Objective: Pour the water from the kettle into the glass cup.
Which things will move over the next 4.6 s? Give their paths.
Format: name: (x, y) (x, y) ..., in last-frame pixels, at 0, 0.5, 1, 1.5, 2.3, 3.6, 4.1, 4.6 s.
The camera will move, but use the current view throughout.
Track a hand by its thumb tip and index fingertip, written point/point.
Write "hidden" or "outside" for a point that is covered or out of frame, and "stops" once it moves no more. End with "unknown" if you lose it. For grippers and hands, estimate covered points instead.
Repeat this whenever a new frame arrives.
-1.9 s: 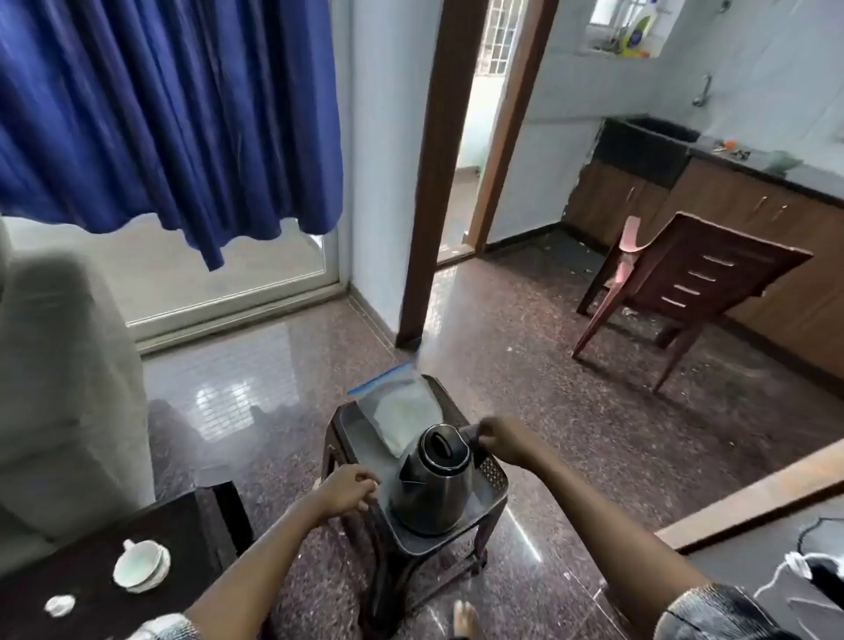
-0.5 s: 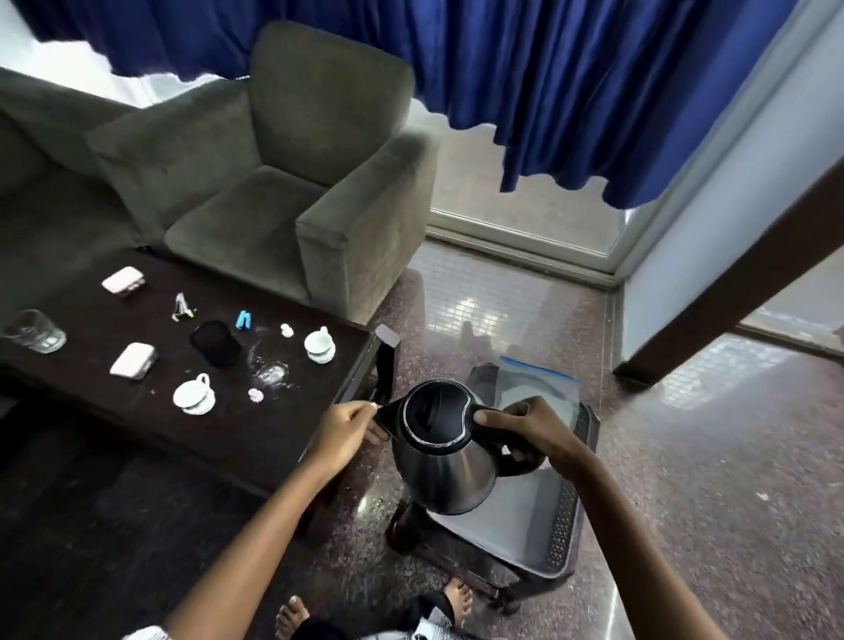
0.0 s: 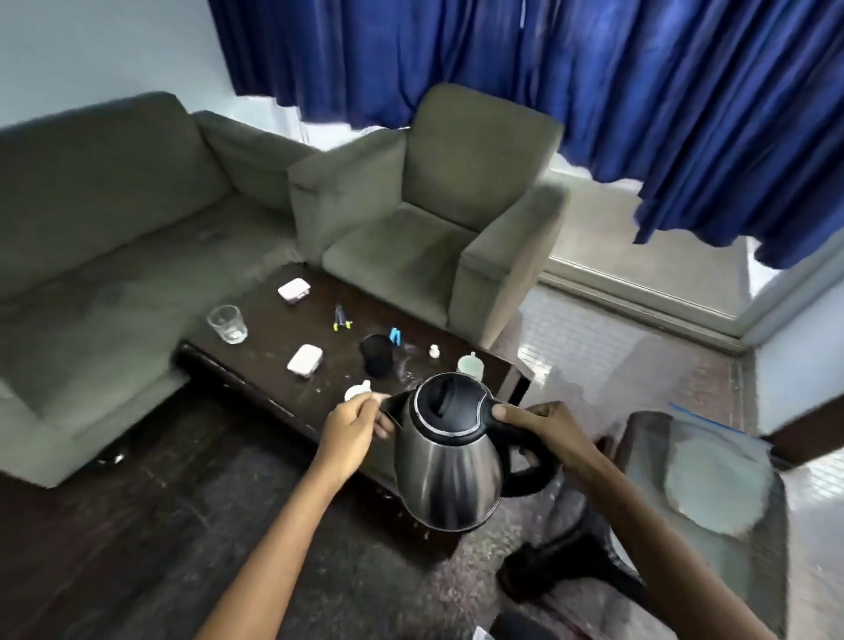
steel electric kettle with black handle: (450, 451) (279, 377) (207, 300) (166, 288) (206, 277) (213, 293) stops
left hand: (373, 398)/(393, 402) (226, 344)/(243, 344) (172, 292)/(185, 294) (157, 281)/(156, 284) (186, 284)/(187, 289) (207, 313)/(220, 306) stops
right hand: (489, 408)/(519, 442) (307, 335)/(332, 368) (233, 279)/(253, 289) (188, 275)/(194, 285) (217, 267)/(222, 281) (216, 281)/(226, 299) (215, 278)/(228, 299) (215, 282)/(221, 295)

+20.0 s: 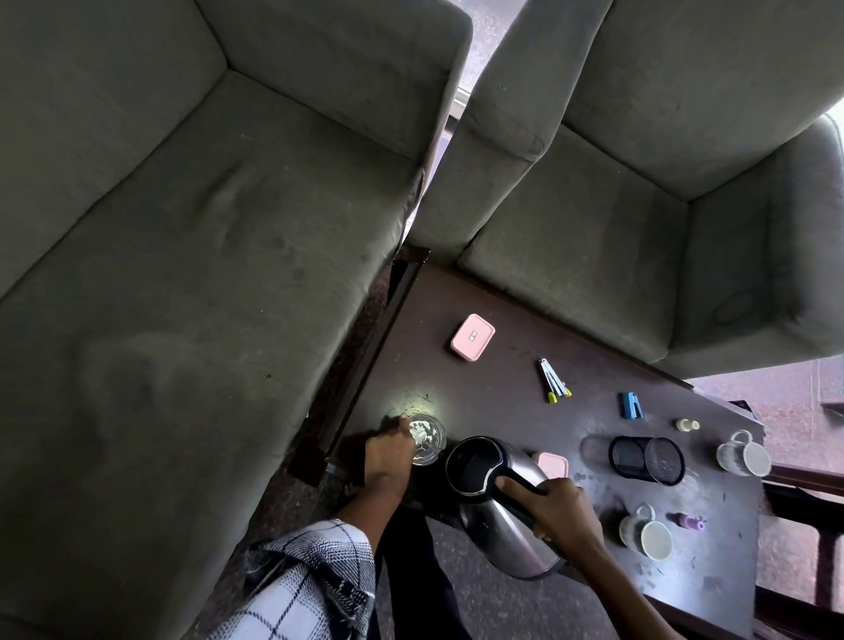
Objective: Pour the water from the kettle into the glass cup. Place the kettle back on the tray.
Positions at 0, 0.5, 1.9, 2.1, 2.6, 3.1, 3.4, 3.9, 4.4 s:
steel electric kettle with black handle: (501, 505) (502, 504) outside outside outside outside outside outside outside
left hand: (394, 432)/(399, 403) (392, 433)/(398, 405) outside outside outside outside outside outside outside
right hand: (499, 478)/(541, 527) (502, 479)/(540, 529) outside outside outside outside outside outside outside

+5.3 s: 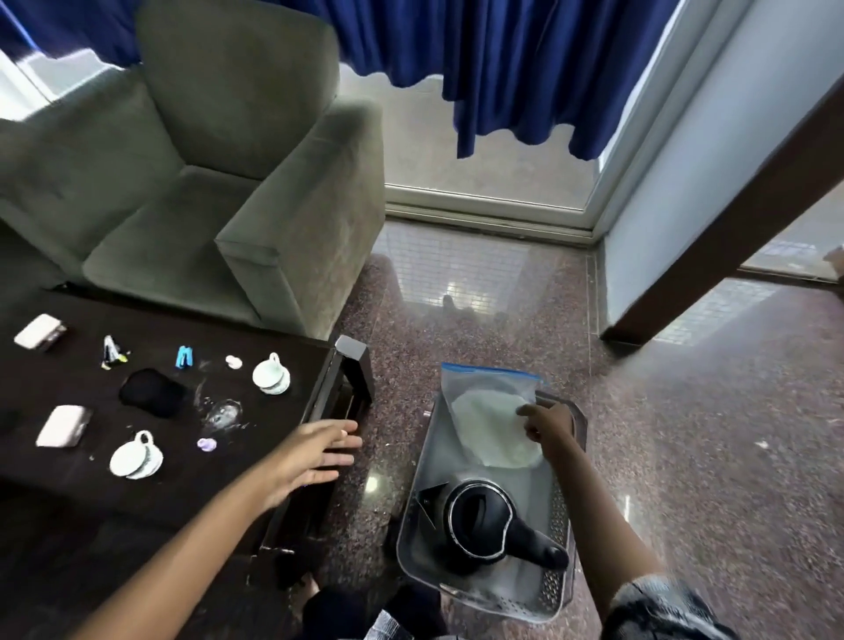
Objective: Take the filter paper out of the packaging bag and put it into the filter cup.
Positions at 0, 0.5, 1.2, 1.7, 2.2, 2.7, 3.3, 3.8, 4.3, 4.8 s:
clear zip bag of filter papers: (492, 416) (217, 396) outside outside outside outside outside outside outside outside
left hand: (344, 431)/(361, 426) (166, 450)/(176, 440) outside outside outside outside outside outside outside outside
right hand: (518, 417)/(524, 413) (256, 424)/(260, 423) outside outside outside outside outside outside outside outside

